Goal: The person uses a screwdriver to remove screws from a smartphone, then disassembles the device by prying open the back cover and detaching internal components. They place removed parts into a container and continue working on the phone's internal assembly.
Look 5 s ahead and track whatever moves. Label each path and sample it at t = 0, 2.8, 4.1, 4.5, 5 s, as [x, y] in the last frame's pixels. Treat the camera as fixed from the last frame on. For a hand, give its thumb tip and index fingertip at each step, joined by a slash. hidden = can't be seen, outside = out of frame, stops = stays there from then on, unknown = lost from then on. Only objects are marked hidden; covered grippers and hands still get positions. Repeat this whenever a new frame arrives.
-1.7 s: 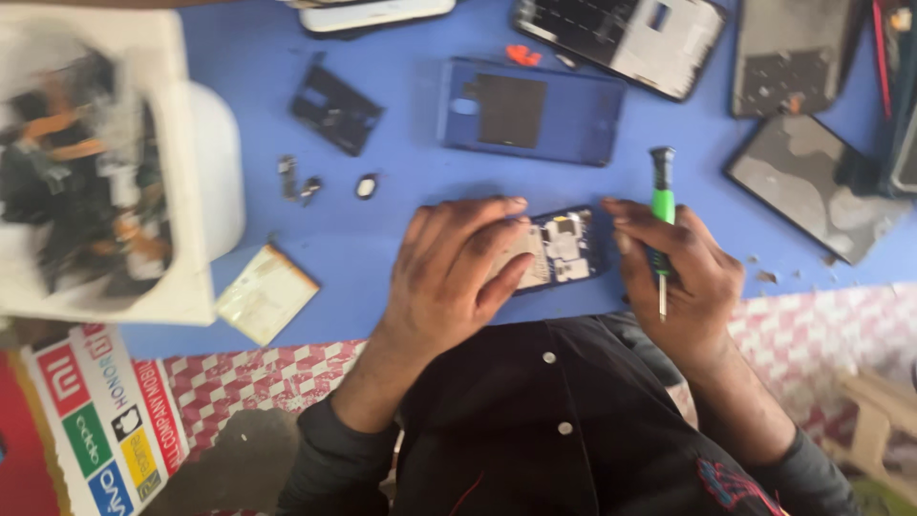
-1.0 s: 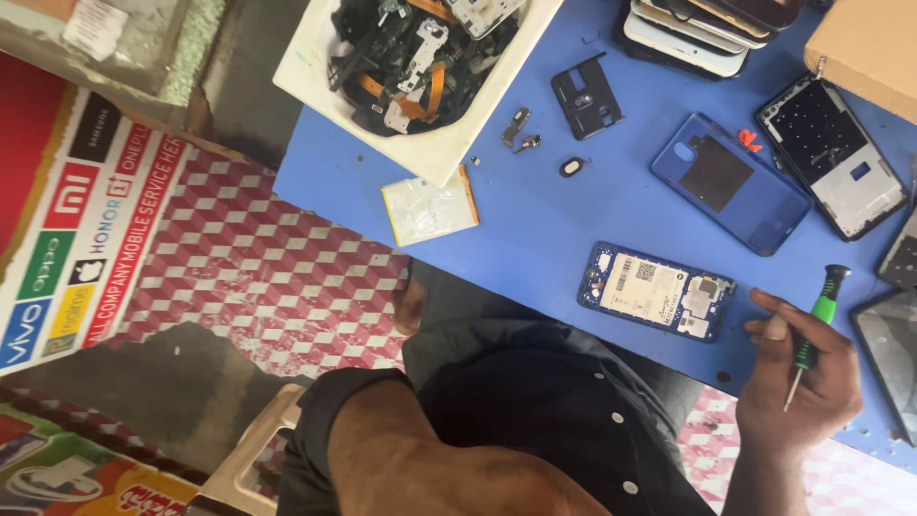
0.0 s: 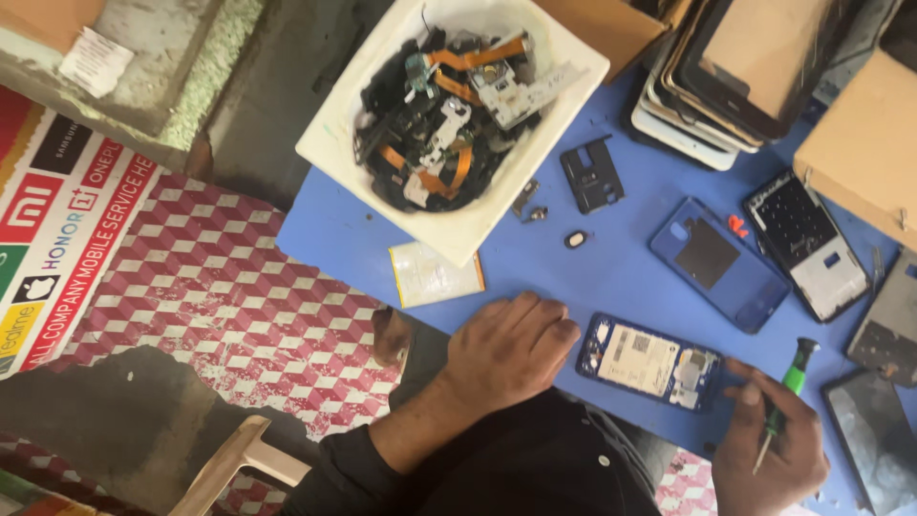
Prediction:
green and black screwdriver: [782, 401] [751, 393] [761, 380] stops
left hand: [564, 332]/[565, 324] outside [453, 122]/[450, 126] [457, 129]/[454, 115] [451, 111]/[452, 109]
right hand: [750, 390]/[755, 389] [722, 389]/[724, 376] [733, 370]/[733, 370] [733, 371]/[731, 366] [733, 376]/[736, 360]

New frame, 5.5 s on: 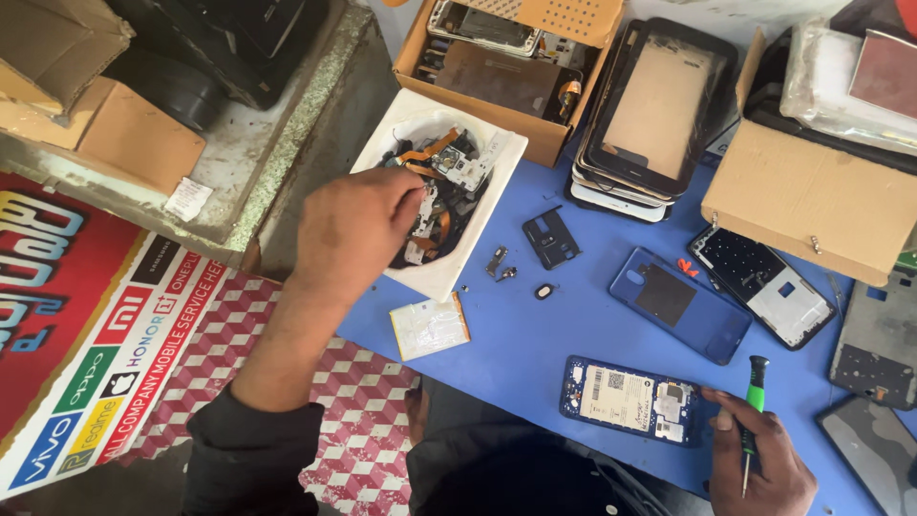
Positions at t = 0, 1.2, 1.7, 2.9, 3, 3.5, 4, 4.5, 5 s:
green and black screwdriver: [752, 420] [768, 405] [774, 401] [759, 417] [759, 419] [795, 442] [761, 456] [774, 464] [752, 462]
green circuit board with bent orange flex cable: hidden hidden hidden [444, 233] [440, 233] [646, 394] [672, 431] [661, 441] [657, 442]
left hand: [420, 195]/[412, 188] [405, 246]/[403, 223] [409, 221]/[396, 226] [421, 241]/[412, 229] [414, 242]/[407, 229] [619, 415]/[613, 403] [652, 458]/[674, 446] [645, 484]/[655, 436] [642, 484]/[660, 414]
right hand: [725, 413]/[725, 402] [734, 400]/[738, 403] [728, 382]/[730, 377] [730, 411]/[728, 407] [729, 412]/[728, 405] [771, 445]/[761, 426] [722, 456]/[726, 443] [724, 455]/[735, 450] [688, 462]/[715, 455]

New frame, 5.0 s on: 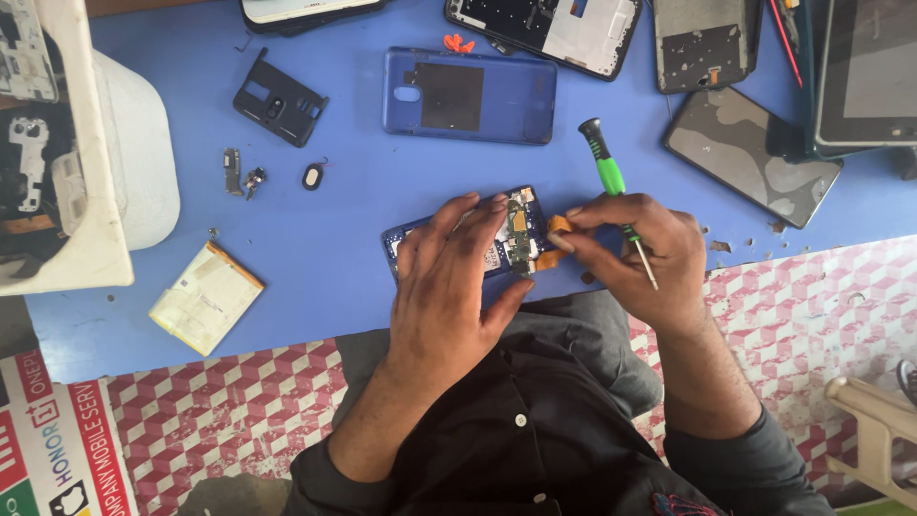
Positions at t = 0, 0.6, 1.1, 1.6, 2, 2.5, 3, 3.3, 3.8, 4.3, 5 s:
green and black screwdriver: [618, 198] [612, 199] [616, 204] [633, 197] [637, 198] [621, 189] [617, 186] [614, 186] stops
green circuit board with bent orange flex cable: [520, 236] [523, 238] [522, 247] [375, 294] [361, 277] [387, 272] [394, 268] [397, 268] [399, 268] [397, 261] [403, 256]
left hand: [527, 287]/[501, 206] [524, 280]/[506, 209] [526, 291]/[501, 219] [405, 327]/[317, 275] [386, 314]/[327, 244] [404, 310]/[361, 240] [410, 309]/[373, 239] [415, 313]/[374, 239] [417, 312]/[376, 239] [417, 304]/[374, 231] [424, 304]/[393, 247]
right hand: [562, 237]/[581, 214] [558, 235]/[577, 214] [562, 236]/[580, 217] [633, 232]/[606, 206] [615, 204]/[604, 209] [591, 199]/[590, 203] [586, 196]/[588, 203] [584, 198]/[585, 205] [581, 196]/[585, 202] [579, 197]/[578, 194] [574, 198]/[578, 202]

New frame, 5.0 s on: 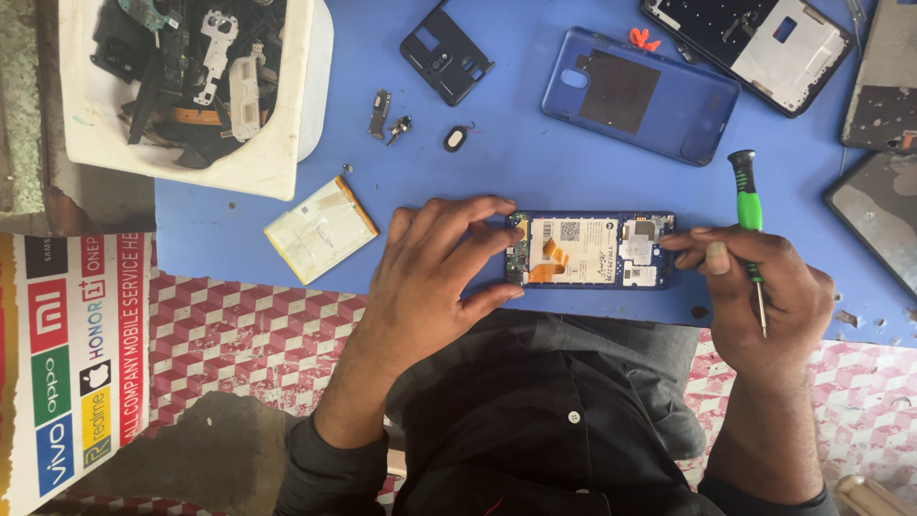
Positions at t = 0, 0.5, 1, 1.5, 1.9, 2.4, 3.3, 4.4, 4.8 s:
green and black screwdriver: [752, 236] [746, 239] [746, 240] [748, 242] [752, 240] [760, 213] hidden [782, 147] [782, 148]
green circuit board with bent orange flex cable: [517, 249] [520, 254] [519, 256] [521, 257] [505, 252] [185, 132] outside stops
teal circuit board with long orange flex cable: [196, 116] [196, 116] [196, 116] [196, 116] [196, 116] [196, 116] [196, 116] [180, 51] outside
left hand: [521, 300]/[511, 238] [525, 304]/[514, 249] [526, 310]/[518, 225] [514, 296]/[515, 219] [510, 296]/[504, 209] [268, 179]/[88, 89] [143, 90]/[129, 60] [168, 88]/[132, 27] [77, 6]/outside
right hand: [710, 238]/[710, 242] [703, 243]/[702, 247] [701, 243]/[701, 247] [704, 246]/[703, 252] [709, 244]/[709, 248] [720, 218]/[715, 224] [753, 153]/[747, 161] [749, 150]/[740, 157] [746, 148]/[734, 161]

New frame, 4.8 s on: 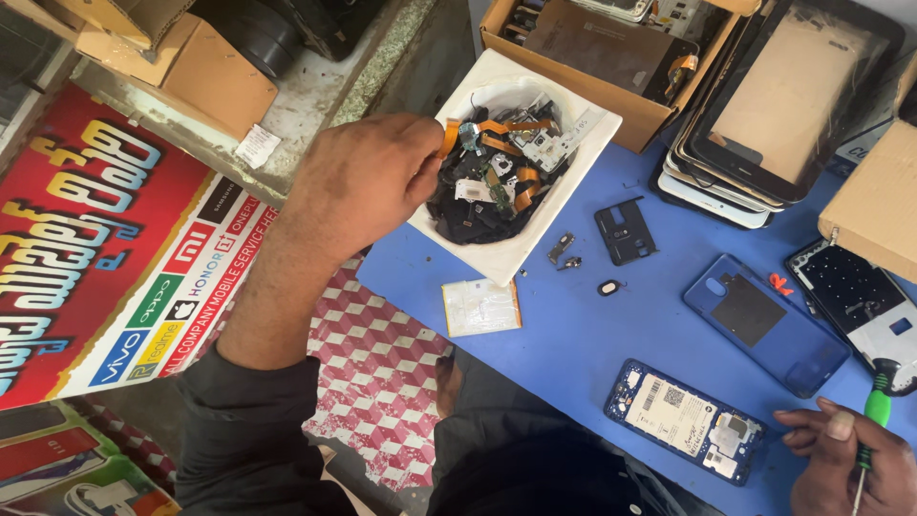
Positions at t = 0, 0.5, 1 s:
teal circuit board with long orange flex cable: [449, 140] [417, 162] [425, 139]
left hand: [435, 163]/[425, 149] [410, 155]/[396, 147] [405, 125]/[398, 122]

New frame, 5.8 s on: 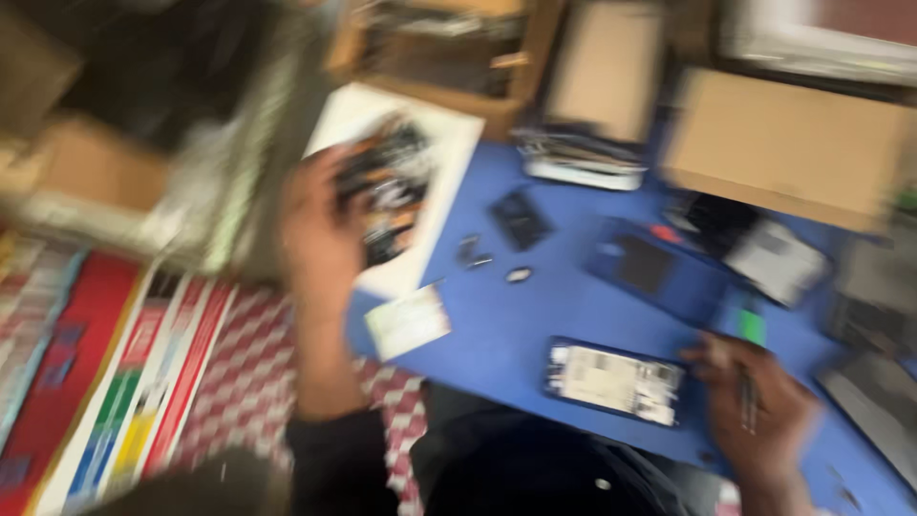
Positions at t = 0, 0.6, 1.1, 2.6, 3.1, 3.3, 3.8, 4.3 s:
green and black screwdriver: [749, 355] [756, 338] stops
black plastic speaker module: [358, 169] [336, 180] [347, 177] [333, 169] hidden hidden hidden hidden
white and silver phone frame plate: hidden [410, 150] [410, 150] [410, 150] [410, 150] [410, 150] [418, 142] [357, 145]
left hand: [361, 202]/[337, 156] [323, 174]/[320, 150] [318, 170]/[321, 149] [313, 191]/[304, 164] [344, 181]/[342, 152] [331, 174]/[327, 145] [403, 191]/[416, 127] [335, 154]/[313, 105]
right hand: [711, 358]/[709, 347] [726, 336]/[726, 341] [724, 332]/[725, 340] [724, 340]/[724, 347] [724, 339]/[723, 347] [722, 337]/[722, 345] stops

